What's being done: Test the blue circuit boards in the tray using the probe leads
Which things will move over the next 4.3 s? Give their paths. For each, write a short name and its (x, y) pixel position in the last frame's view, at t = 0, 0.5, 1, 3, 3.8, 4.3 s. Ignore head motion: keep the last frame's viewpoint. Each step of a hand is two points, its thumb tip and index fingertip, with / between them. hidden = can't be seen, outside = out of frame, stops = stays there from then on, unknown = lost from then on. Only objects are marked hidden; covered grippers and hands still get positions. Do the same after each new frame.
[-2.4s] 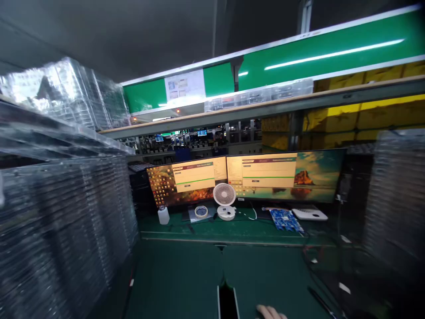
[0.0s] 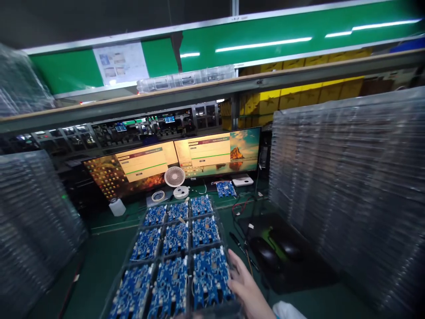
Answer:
red and black probe lead: (242, 226) (242, 226) (242, 226) (257, 233) (230, 226) (223, 227)
right hand: (227, 278)/(227, 250) (226, 282)/(225, 253) (240, 294)/(230, 261) (263, 264)/(259, 260) (223, 268)/(216, 257) (213, 286)/(202, 254)

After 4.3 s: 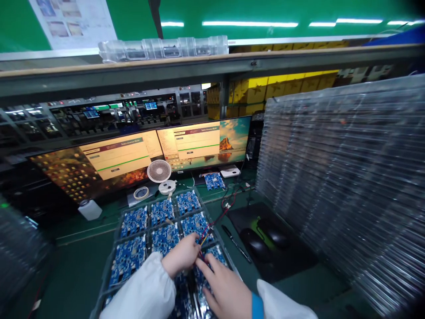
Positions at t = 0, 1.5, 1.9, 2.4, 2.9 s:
red and black probe lead: (214, 223) (223, 219) stops
left hand: (197, 245)/(202, 242) (163, 209)/(165, 209) stops
right hand: (208, 292)/(193, 258) (195, 261)/(191, 259) (195, 265)/(192, 259) (197, 235)/(193, 230) (198, 229)/(197, 235)

